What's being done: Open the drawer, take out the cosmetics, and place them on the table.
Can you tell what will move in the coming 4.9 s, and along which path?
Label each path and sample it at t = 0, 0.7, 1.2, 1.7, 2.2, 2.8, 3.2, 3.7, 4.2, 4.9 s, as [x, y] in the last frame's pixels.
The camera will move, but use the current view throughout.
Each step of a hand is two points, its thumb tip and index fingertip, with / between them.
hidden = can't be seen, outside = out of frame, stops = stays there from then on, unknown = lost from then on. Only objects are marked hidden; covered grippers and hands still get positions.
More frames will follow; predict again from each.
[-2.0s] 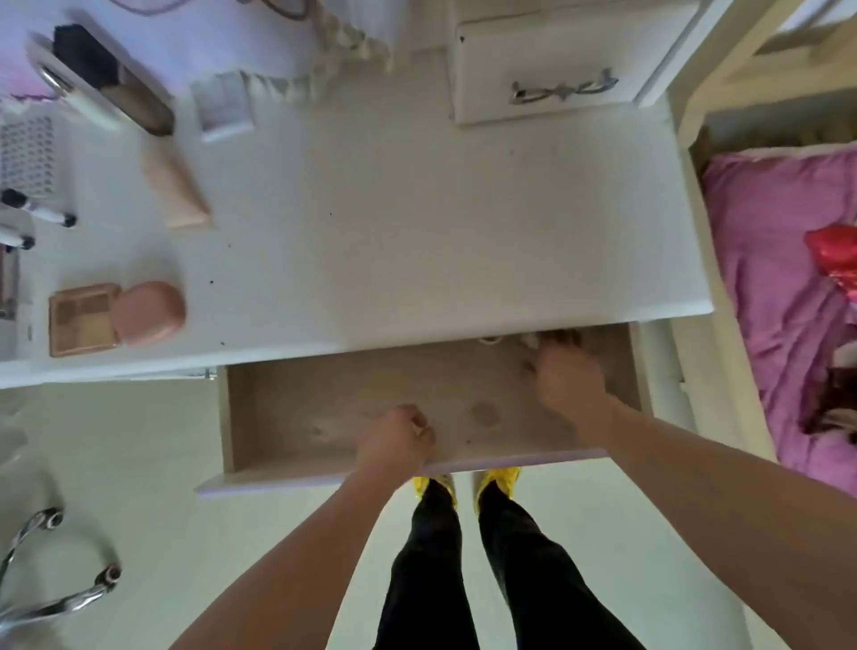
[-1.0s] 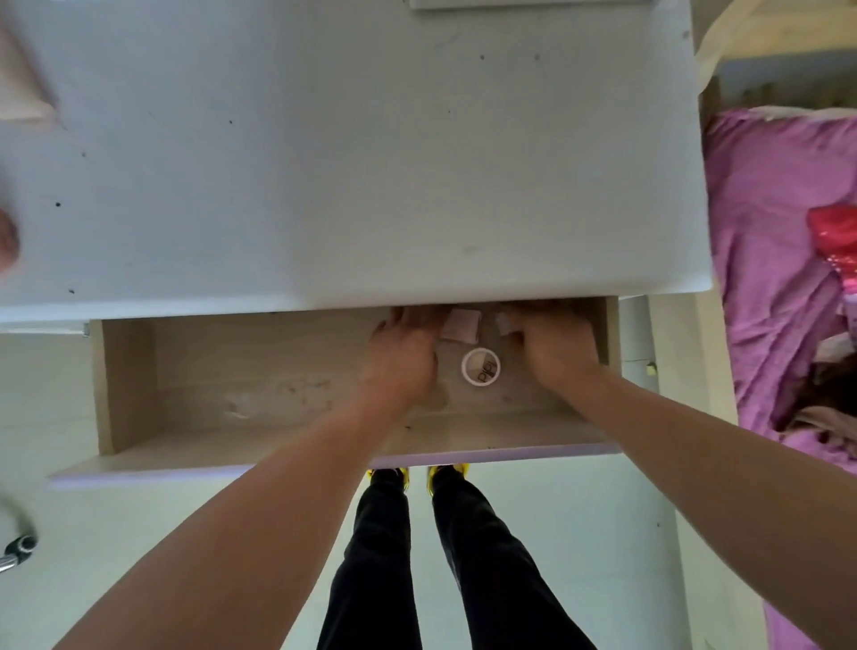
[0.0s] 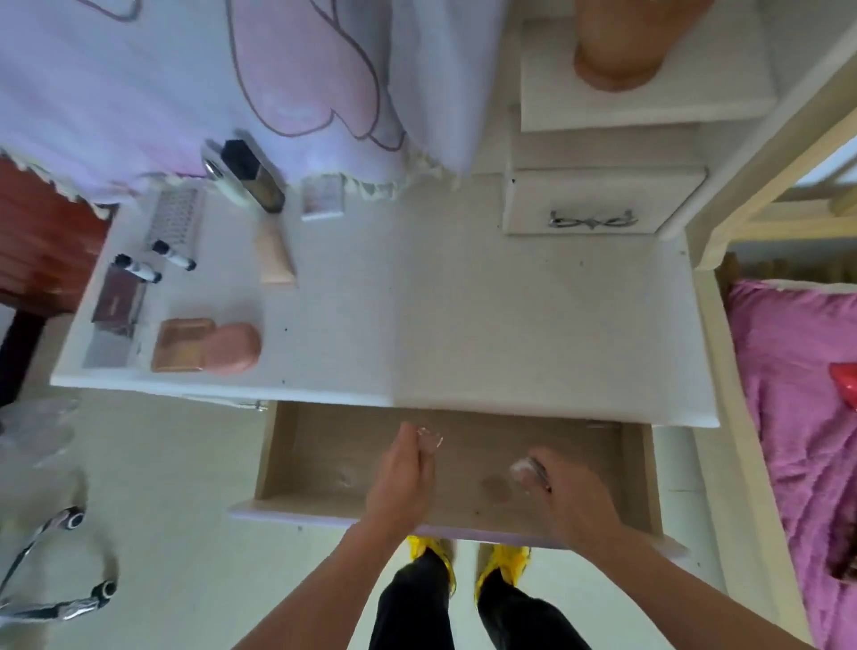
small pink rectangular case: [428, 440] [283, 355] [288, 350] stops
small clear square case: [526, 472] [355, 361] [329, 347] [337, 350] stops
small round concealer pot: [532, 460] [532, 460] [532, 460] [532, 460] [532, 460] [536, 465] [533, 476] [495, 473] [387, 409] [388, 349]
clear four-shade eyeshadow palette: hidden hidden hidden hidden hidden hidden [572, 433] [575, 464] [500, 391] [445, 351]
left hand: [429, 438]/[429, 451] [264, 353]/[271, 337] [263, 333]/[272, 327] [311, 350]/[314, 332] [486, 499]/[490, 477] [528, 479]/[528, 441] [527, 483]/[524, 449] [495, 471]/[484, 459] [385, 406]/[374, 394] [377, 344]/[375, 342]
right hand: [518, 467]/[526, 467] [354, 357]/[360, 346] [333, 336]/[340, 329] [389, 355]/[396, 346] [590, 481]/[588, 485] [583, 406]/[572, 394] [581, 439]/[581, 426] [569, 468]/[571, 465] [494, 387]/[496, 381] [450, 342]/[466, 340]

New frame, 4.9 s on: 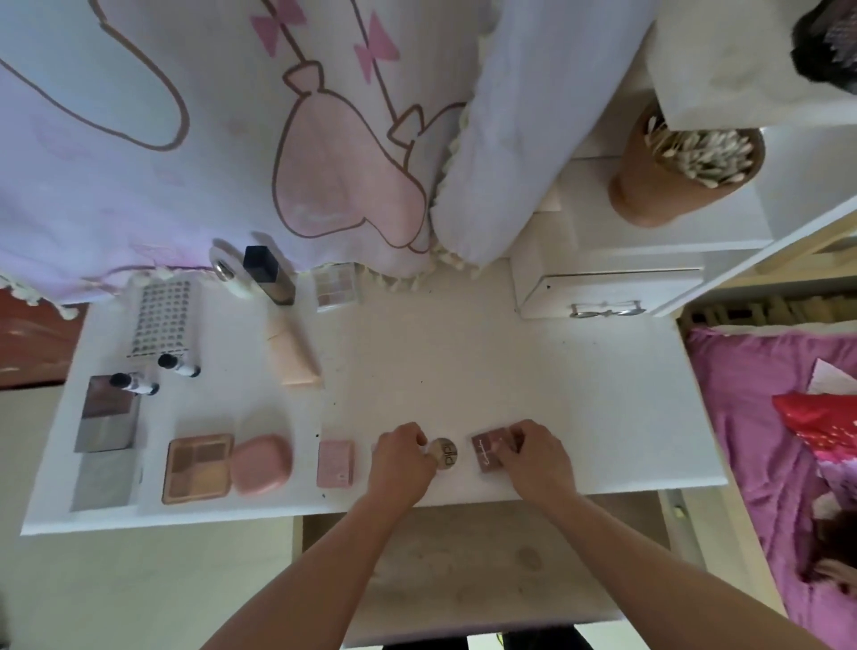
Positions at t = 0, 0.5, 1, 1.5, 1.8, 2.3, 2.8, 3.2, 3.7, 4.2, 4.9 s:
wooden drawer with lilac front: [482, 570] [482, 570] [484, 538] [479, 553] [489, 562] stops
round white compact: hidden hidden [341, 482] [341, 482] [341, 482] [347, 501] [354, 520] [359, 535] [403, 610] [531, 541] [563, 444]
brown nine-shade eyeshadow palette: hidden hidden [405, 488] [405, 488] [405, 488] [405, 488] [406, 498] [415, 505] [503, 588] [646, 558] [619, 444]
left hand: [430, 449]/[425, 445] [439, 483]/[434, 468] [437, 613]/[438, 603] [427, 644]/[434, 639] outside/[435, 599] [366, 480]/[348, 454] [366, 492]/[355, 470] [369, 553]/[352, 519] [428, 573]/[402, 603] [523, 535]/[511, 515] [550, 431]/[540, 414]
right hand: [499, 439]/[509, 432] [525, 463]/[537, 476] [586, 598]/[579, 581] [585, 625]/[583, 621] outside/[537, 602] [490, 452]/[487, 444] [396, 493]/[408, 469] [414, 522]/[420, 495] [493, 570]/[497, 548] [650, 538]/[643, 514] [636, 437]/[635, 430]

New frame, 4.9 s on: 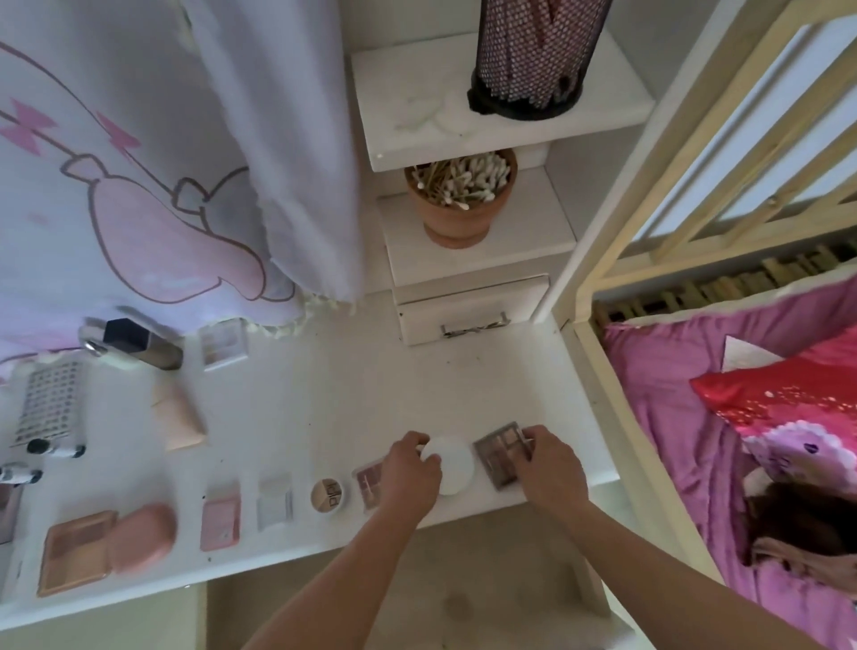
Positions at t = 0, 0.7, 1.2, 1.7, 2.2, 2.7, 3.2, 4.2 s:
wooden drawer with lilac front: [428, 590] [428, 590] [410, 588] [401, 591] [390, 576] [383, 544] stops
left hand: [430, 453]/[425, 437] [410, 519]/[406, 513] outside outside [316, 579]/[329, 604] [320, 536]/[330, 545] [319, 540]/[320, 542] [298, 610]/[298, 602]
right hand: [518, 444]/[522, 437] [540, 478]/[549, 475] outside/[537, 638] [549, 633]/[546, 631] [549, 584]/[587, 585] [489, 544]/[488, 537] [488, 533]/[491, 525] [472, 553]/[466, 559]

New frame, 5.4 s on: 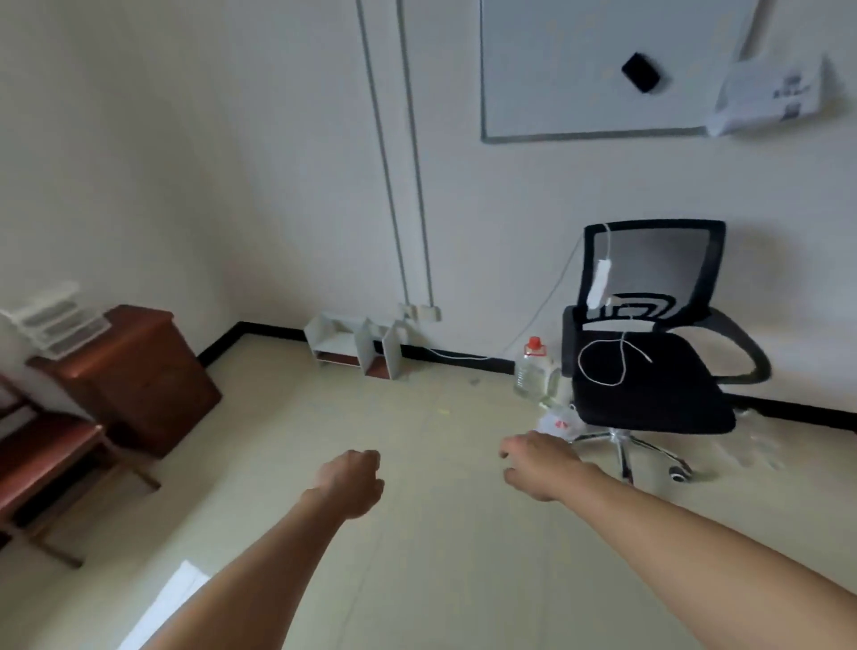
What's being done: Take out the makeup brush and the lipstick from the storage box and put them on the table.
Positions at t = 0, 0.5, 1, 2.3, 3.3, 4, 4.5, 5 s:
black makeup brush and gold lipstick: hidden hidden hidden hidden hidden [13, 284] [13, 284] [18, 300]
left hand: [378, 476]/[374, 466] [248, 396]/[243, 394] [132, 388]/[124, 393] [2, 330]/outside [12, 326]/[12, 332] [22, 338]/[22, 343] stops
right hand: [509, 466]/[500, 449] [339, 353]/[331, 352] [211, 333]/[207, 335] [74, 302]/[75, 305] [63, 303]/[67, 307] [78, 306]/[81, 308] [72, 300]/[76, 301] [59, 316]/[51, 322]

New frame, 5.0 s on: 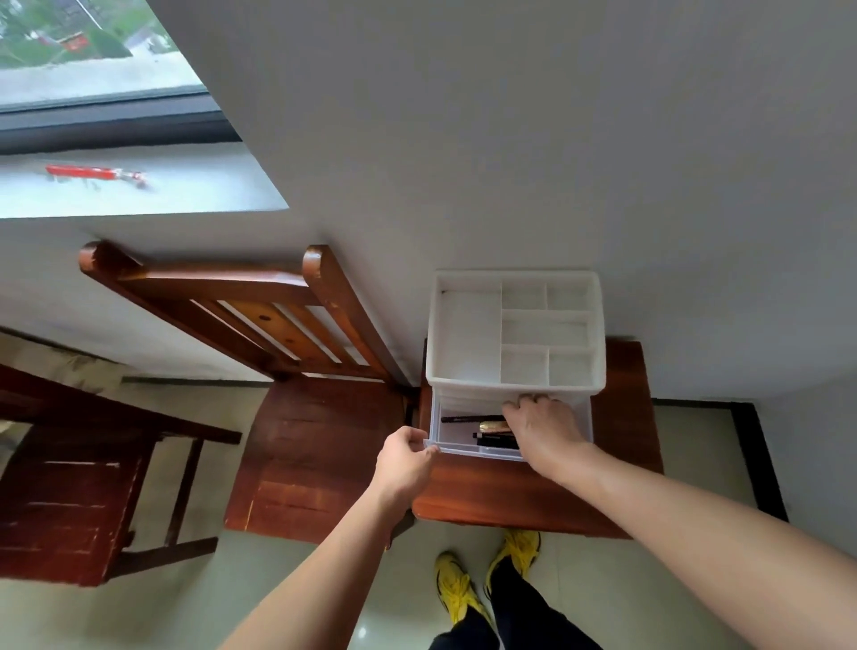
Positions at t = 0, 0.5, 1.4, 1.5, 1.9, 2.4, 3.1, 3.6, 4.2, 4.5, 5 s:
clear plastic organizer drawer: [506, 426] [506, 428] [508, 429] [508, 429] [508, 429] [508, 429] [513, 432] [512, 401] [520, 405] [520, 405] hidden
black makeup brush and gold lipstick: [493, 423] [500, 420] [587, 375] [626, 374] [662, 420] [639, 444] [634, 460] [626, 408] [644, 419] [483, 458] outside
slim black makeup pencils: [497, 441] [497, 441] [497, 441] [497, 441] [547, 443] [543, 448] [538, 446] [436, 380] [433, 397] [319, 491] outside
left hand: [437, 447]/[428, 441] [438, 449]/[429, 440] [476, 418]/[479, 414] [523, 456]/[512, 422] [514, 458]/[517, 426] [513, 459]/[513, 435] [518, 462]/[501, 438] [429, 401]/[433, 415] [432, 408]/[438, 424] [348, 464]/[339, 498] outside
right hand: [538, 424]/[517, 408] [529, 424]/[512, 406] [583, 386]/[590, 394] [611, 389]/[617, 401] [625, 445]/[626, 460] [601, 463]/[594, 462] [592, 447]/[584, 460] [578, 399]/[568, 402] [599, 418]/[591, 432] [480, 430]/[484, 434] outside

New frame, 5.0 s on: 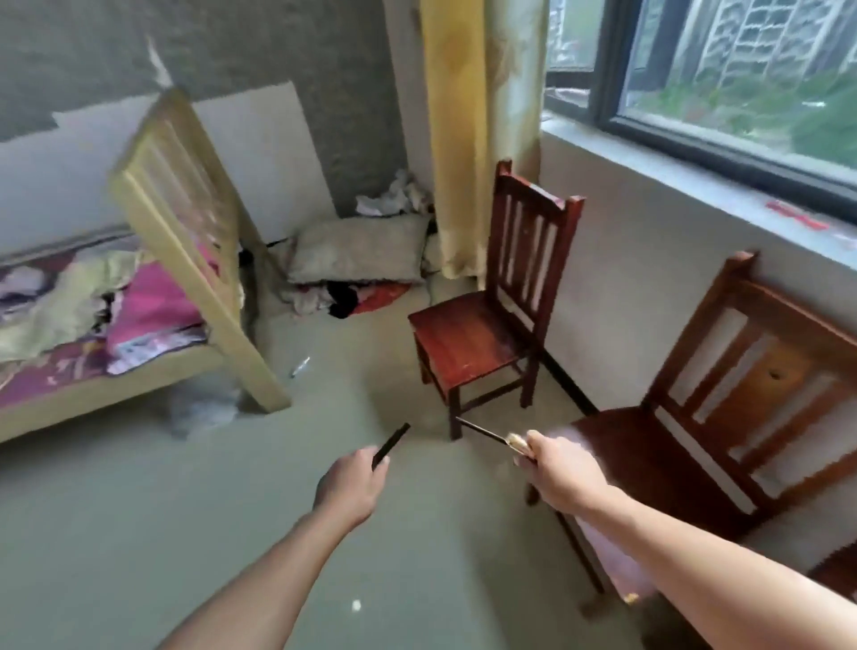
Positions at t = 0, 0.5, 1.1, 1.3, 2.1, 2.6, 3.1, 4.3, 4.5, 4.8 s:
black makeup brush and gold lipstick: [510, 442] [172, 441] outside outside outside outside outside outside outside outside
slim black makeup pencils: [388, 446] [27, 527] outside outside outside outside outside outside outside outside
left hand: [384, 452]/[378, 469] [18, 543]/[13, 562] outside outside outside outside outside outside outside outside
right hand: [516, 450]/[531, 457] [182, 437]/[194, 430] outside outside outside outside outside outside outside outside

